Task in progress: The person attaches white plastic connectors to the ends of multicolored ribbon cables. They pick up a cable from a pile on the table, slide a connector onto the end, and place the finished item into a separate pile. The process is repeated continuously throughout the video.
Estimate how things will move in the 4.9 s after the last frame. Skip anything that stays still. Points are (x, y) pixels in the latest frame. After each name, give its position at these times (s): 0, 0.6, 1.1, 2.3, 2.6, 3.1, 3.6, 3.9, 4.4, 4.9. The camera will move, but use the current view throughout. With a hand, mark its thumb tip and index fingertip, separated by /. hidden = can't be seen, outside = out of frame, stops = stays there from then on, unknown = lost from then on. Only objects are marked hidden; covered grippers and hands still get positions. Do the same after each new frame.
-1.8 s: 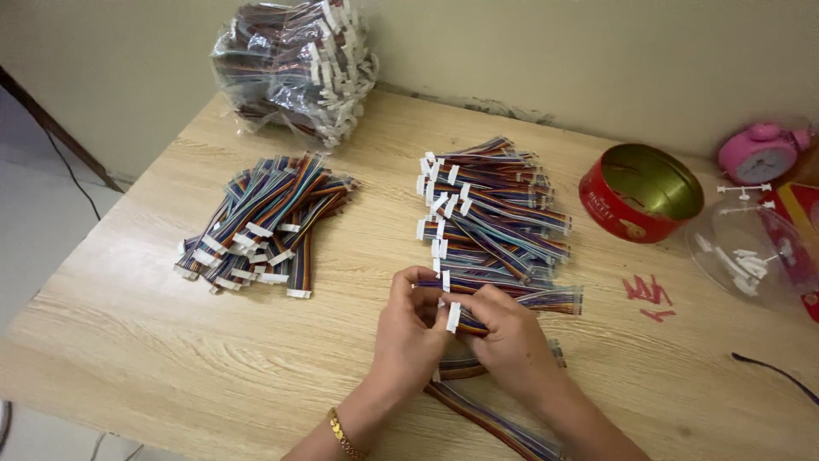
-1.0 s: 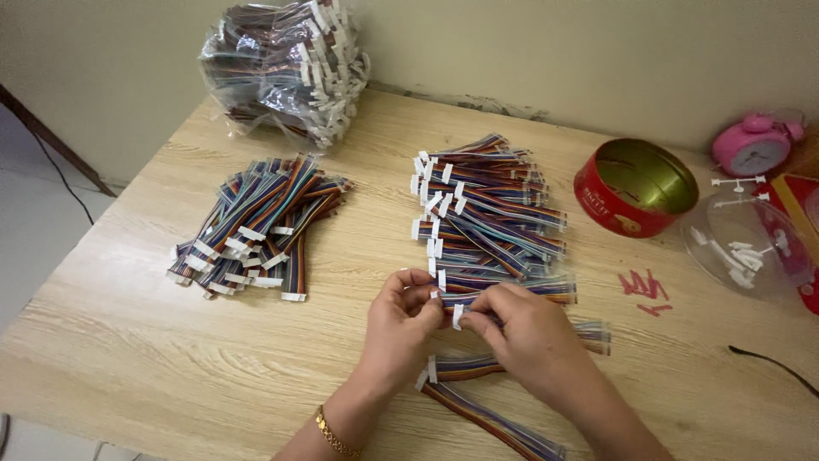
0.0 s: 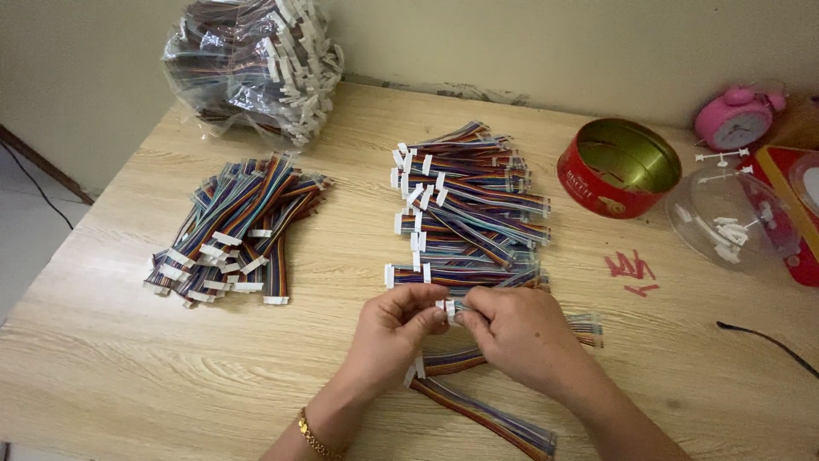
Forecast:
multicolored ribbon cable with white connector: (505, 284) (534, 289) (550, 304) (545, 305) (487, 313) (488, 406) stops
multicolored ribbon cable with white connector: (527, 320) (471, 311) (467, 310) (464, 314) (525, 260) (649, 235) (634, 255) (630, 250) (582, 309) (474, 302)
multicolored ribbon cable with white connector: hidden hidden hidden (493, 283) (493, 283) (472, 267) (494, 269) (483, 279) (479, 271) (484, 278)
left hand: (442, 312)/(448, 294) (437, 306)/(444, 294) (443, 305)/(450, 294) (439, 309)/(447, 296) (429, 306)/(438, 292) (440, 283)/(414, 271) (446, 274)/(434, 271) (416, 281)/(422, 273) (418, 278)/(425, 275) (417, 282)/(433, 278)
right hand: (463, 315)/(469, 313) (460, 316)/(471, 324) (459, 315)/(472, 318) (456, 317)/(473, 326) (514, 270)/(520, 289) (630, 239)/(641, 237) (605, 260)/(619, 265) (612, 250)/(625, 264) (549, 265)/(533, 247) (470, 310)/(446, 282)

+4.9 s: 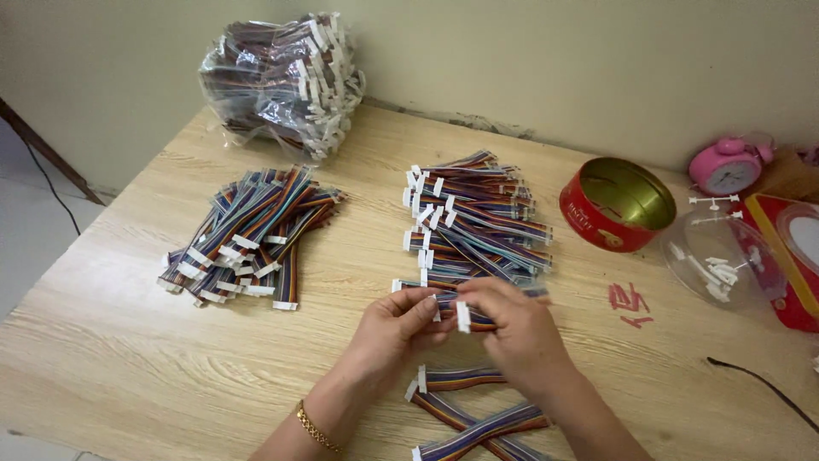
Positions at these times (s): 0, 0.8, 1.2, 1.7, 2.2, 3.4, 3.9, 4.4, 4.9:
multicolored ribbon cable with white connector: (484, 321) (472, 324) (474, 325) (462, 334) (461, 338) (471, 333) (481, 331) (467, 342) (471, 333)
multicolored ribbon cable with white connector: (494, 300) (500, 301) (511, 296) (509, 298) (499, 304) (502, 302) stops
left hand: (427, 299)/(441, 297) (436, 309)/(434, 282) (437, 308)/(437, 284) (434, 315)/(427, 286) (429, 312)/(419, 292) (429, 311)/(413, 285) (434, 308)/(420, 285) (434, 319)/(422, 291) (433, 318)/(425, 296)
right hand: (478, 329)/(460, 299) (452, 340)/(439, 296) (454, 340)/(450, 296) (449, 352)/(440, 300) (452, 348)/(433, 302) (460, 347)/(438, 296) (459, 349)/(443, 291) (456, 352)/(437, 304) (472, 345)/(442, 305)

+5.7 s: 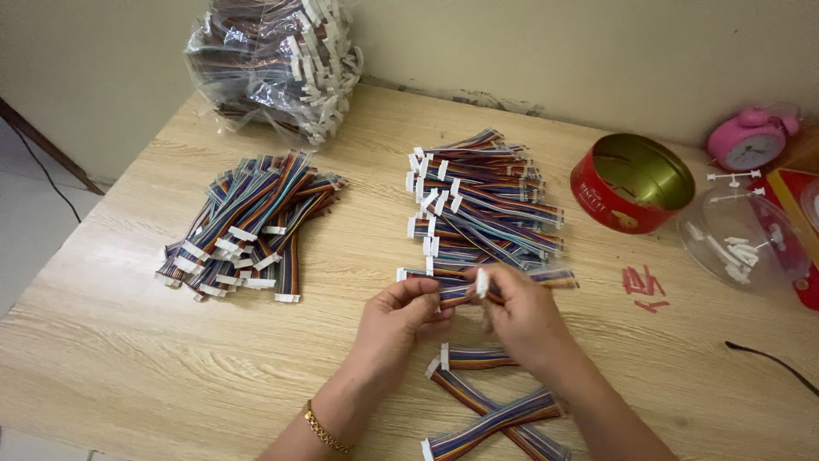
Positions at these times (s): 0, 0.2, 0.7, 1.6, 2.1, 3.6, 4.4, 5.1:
multicolored ribbon cable with white connector: (490, 291) (514, 283) (491, 298) (487, 324) (494, 323) (465, 330) (456, 338) (457, 336)
multicolored ribbon cable with white connector: (507, 286) (477, 292) (472, 299) (459, 304) (461, 309) (508, 295) (502, 305) (497, 302)
left hand: (433, 298)/(436, 289) (439, 300)/(447, 293) (457, 311)/(464, 304) (449, 299)/(461, 312) (446, 300)/(455, 314) (434, 308)/(434, 290) (427, 307)/(417, 289) (428, 303)/(412, 288)
right hand: (475, 298)/(466, 280) (484, 284)/(486, 290) (463, 306)/(463, 311) (499, 323)/(455, 299) (473, 338)/(452, 296) (449, 348)/(445, 299) (448, 347)/(433, 302) (459, 338)/(433, 294)

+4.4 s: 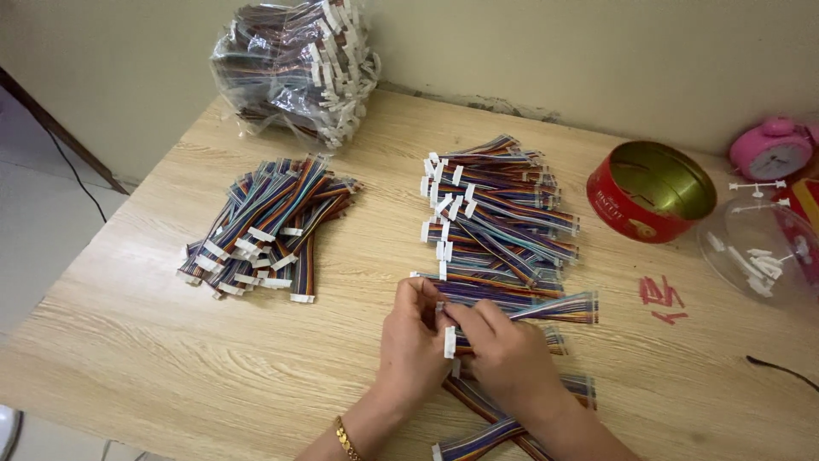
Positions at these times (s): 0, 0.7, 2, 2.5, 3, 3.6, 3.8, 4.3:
multicolored ribbon cable with white connector: (473, 342) (474, 340) (491, 331) (484, 338) (512, 312) (562, 332) (561, 334) (552, 335)
multicolored ribbon cable with white connector: (521, 310) (515, 307) (528, 301) (525, 303) (529, 293) stops
left hand: (445, 310)/(435, 292) (446, 306)/(430, 291) (453, 313)/(446, 286) (454, 314)/(452, 292) (451, 317)/(456, 295) (465, 319)/(470, 299) (470, 328)/(475, 310) (469, 326)/(475, 305)
right hand: (465, 350)/(451, 305) (476, 342)/(451, 298) (477, 348)/(459, 294) (485, 343)/(460, 293) (492, 323)/(497, 302) (490, 329)/(508, 330) (491, 332)/(506, 335) (489, 328)/(496, 333)

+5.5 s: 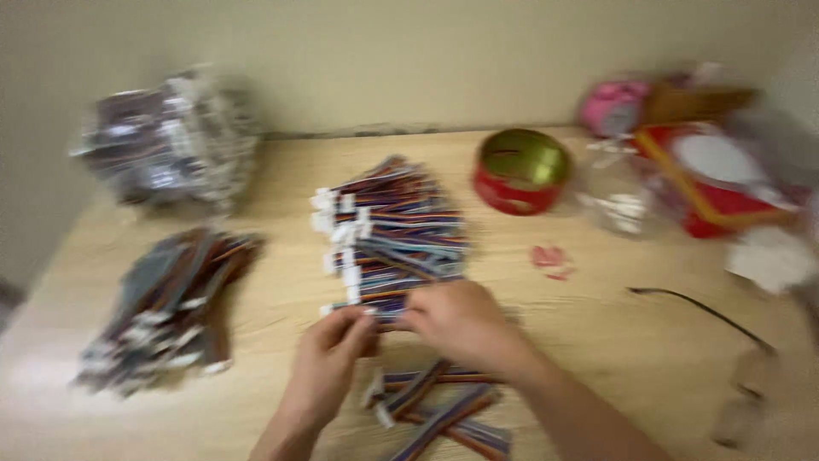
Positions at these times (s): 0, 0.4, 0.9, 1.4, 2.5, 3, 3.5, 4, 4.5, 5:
multicolored ribbon cable with white connector: (399, 319) (412, 320) (429, 307) (436, 303) (428, 300) (434, 307) (434, 313) (440, 313) (429, 323) (431, 321)
small red plastic strip: hidden (567, 271) hidden hidden (367, 324) (364, 325) (366, 329) hidden hidden hidden
right hand: (399, 319)/(418, 322) (430, 300)/(437, 304) (552, 274)/(556, 267) (513, 263)/(513, 265) (380, 335)/(365, 307) (378, 337)/(372, 307) (375, 344)/(368, 311) (376, 343)/(366, 320) stops

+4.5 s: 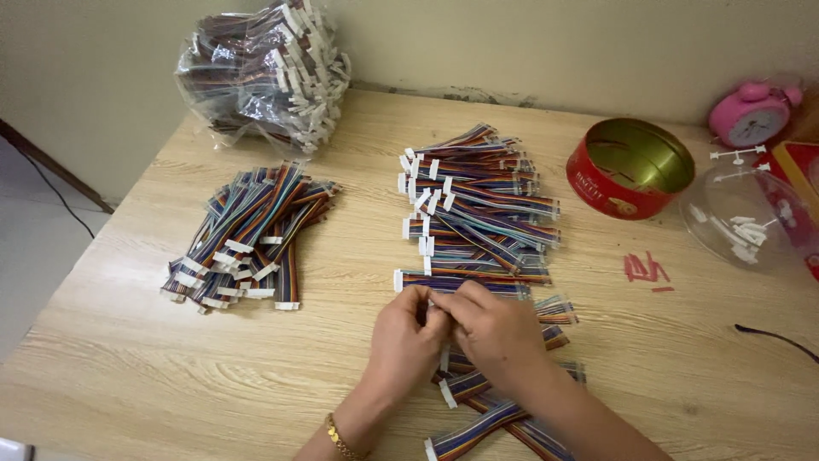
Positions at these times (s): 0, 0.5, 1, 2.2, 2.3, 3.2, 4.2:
multicolored ribbon cable with white connector: (507, 309) (508, 308) (507, 307) (504, 305) (503, 305) (503, 306) (483, 262)
left hand: (439, 305)/(441, 310) (438, 305)/(447, 305) (438, 298)/(449, 295) (440, 300)/(449, 293) (439, 299)/(447, 293) (436, 292)/(447, 293) (411, 276)/(416, 268)
right hand: (451, 327)/(434, 292) (450, 323)/(437, 293) (448, 320)/(443, 287) (447, 323)/(442, 289) (447, 324)/(439, 291) (447, 318)/(440, 287) (482, 407)/(474, 372)

